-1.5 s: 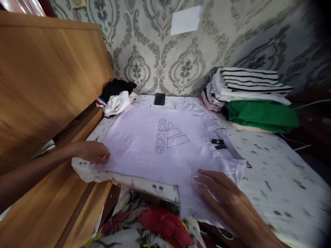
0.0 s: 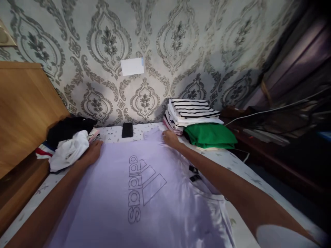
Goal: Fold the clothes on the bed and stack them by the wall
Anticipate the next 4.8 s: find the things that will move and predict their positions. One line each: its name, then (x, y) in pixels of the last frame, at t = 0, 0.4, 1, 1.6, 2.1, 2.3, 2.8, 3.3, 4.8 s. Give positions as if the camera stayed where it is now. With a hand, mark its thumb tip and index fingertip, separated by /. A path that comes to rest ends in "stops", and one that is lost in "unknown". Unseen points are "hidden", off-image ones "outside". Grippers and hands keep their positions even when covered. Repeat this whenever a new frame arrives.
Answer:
lavender Adidas T-shirt: (142, 189) (141, 194) (137, 207) (134, 208) (134, 206) (134, 206) (135, 199) (139, 201) (141, 214)
left hand: (98, 148)/(103, 143) (96, 145)/(100, 145) (82, 175)/(88, 172) (84, 176)/(82, 178) (94, 161)/(91, 165) (91, 158)/(88, 162) (92, 151)/(90, 154) (81, 156)/(80, 156) (150, 180)/(151, 176)
right hand: (161, 137)/(162, 135) (157, 129)/(158, 130) (190, 185)/(188, 184) (189, 157)/(189, 159) (190, 154)/(187, 152) (194, 148)/(188, 147) (186, 142)/(184, 141) (166, 163)/(163, 161) (173, 178)/(168, 177)

